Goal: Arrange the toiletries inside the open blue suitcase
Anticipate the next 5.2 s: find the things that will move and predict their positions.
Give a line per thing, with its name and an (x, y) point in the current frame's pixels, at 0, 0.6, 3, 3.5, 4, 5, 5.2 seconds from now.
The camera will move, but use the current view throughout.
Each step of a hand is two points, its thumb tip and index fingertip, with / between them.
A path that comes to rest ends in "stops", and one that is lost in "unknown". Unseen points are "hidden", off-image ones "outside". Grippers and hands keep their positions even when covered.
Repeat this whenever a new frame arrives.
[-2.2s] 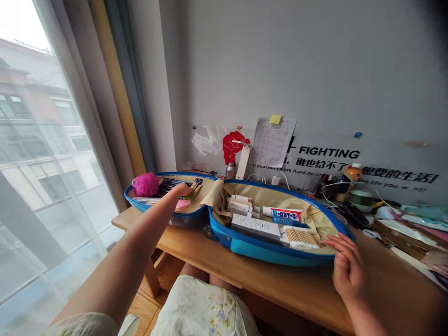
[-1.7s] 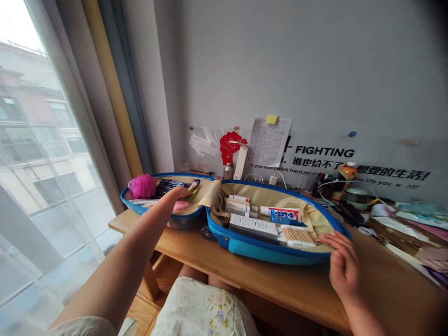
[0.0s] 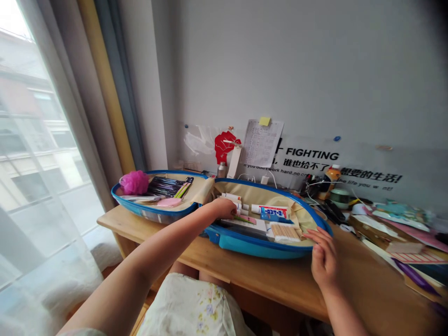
green and pink slim box: (181, 189) (181, 189) (182, 175) (186, 171) (233, 185) (250, 223) (250, 222)
left hand: (231, 219)/(235, 215) (235, 217)/(237, 213) (180, 179)/(178, 180) (183, 176)/(182, 176) (223, 188)/(226, 185) (239, 222)/(243, 217) (240, 223)/(245, 217)

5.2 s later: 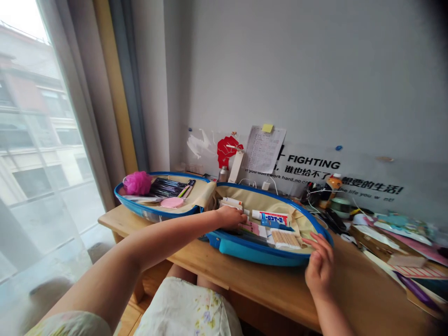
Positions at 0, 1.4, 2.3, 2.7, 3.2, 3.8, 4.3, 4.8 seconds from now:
green and pink slim box: (184, 191) hidden (249, 229) (248, 229) (240, 229) stops

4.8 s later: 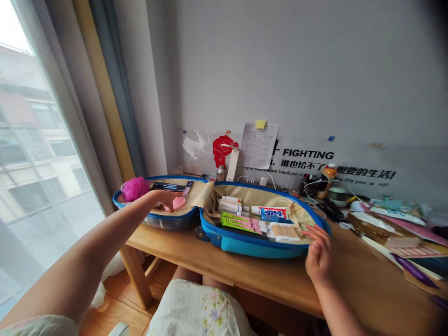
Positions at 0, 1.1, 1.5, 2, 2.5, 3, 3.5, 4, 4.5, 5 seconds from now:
pink oval sponge: (178, 202) (232, 207) (235, 223) stops
left hand: (170, 214)/(183, 193) (232, 223)/(241, 193) (232, 239)/(242, 208) (240, 234)/(240, 219) (227, 204)/(227, 198) (167, 197)/(172, 195) (166, 210)/(167, 208) (164, 208)/(165, 208) (166, 208)/(166, 209) (190, 186)/(190, 189)

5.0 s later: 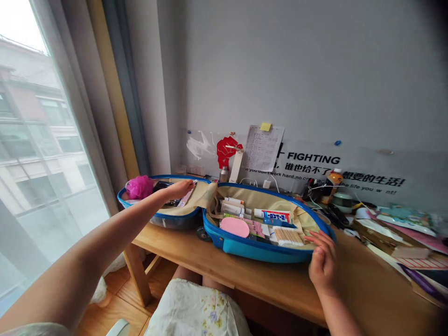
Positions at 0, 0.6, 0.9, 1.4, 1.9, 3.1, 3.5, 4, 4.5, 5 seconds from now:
small thin grooming tool: (193, 186) (257, 201) (260, 213) (256, 219) hidden (253, 215) (259, 217) (258, 224) hidden hidden
left hand: (193, 187)/(193, 189) (256, 198)/(257, 199) (259, 213)/(259, 211) (253, 220)/(254, 220) (262, 204)/(258, 206) (265, 205)/(263, 207) (261, 214)/(261, 212) (258, 223)/(260, 222) (260, 199)/(261, 204) (259, 202)/(263, 203)

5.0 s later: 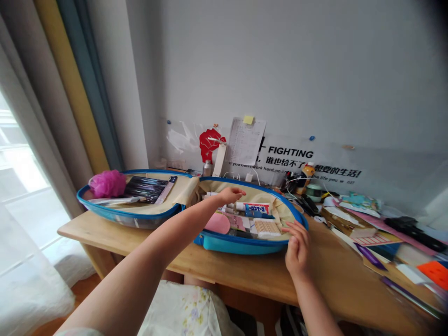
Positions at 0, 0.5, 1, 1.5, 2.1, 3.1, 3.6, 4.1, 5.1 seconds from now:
magenta mesh bath pouf: (107, 184) (107, 184) (107, 184) (107, 184) (107, 184) (107, 184) (96, 181) (162, 190) (274, 205)
left hand: (241, 195)/(244, 196) (243, 204)/(246, 203) (241, 214)/(245, 215) (232, 215)/(239, 214) (234, 214)/(243, 212) (239, 188)/(246, 187) (132, 177)/(126, 165) unknown

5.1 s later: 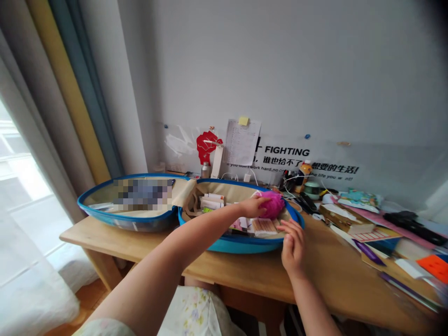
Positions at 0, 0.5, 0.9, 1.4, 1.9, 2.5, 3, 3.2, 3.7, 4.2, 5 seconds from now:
white flat packets: (104, 206) (104, 206) (104, 206) (113, 205) (118, 195) (234, 209) (237, 211) stops

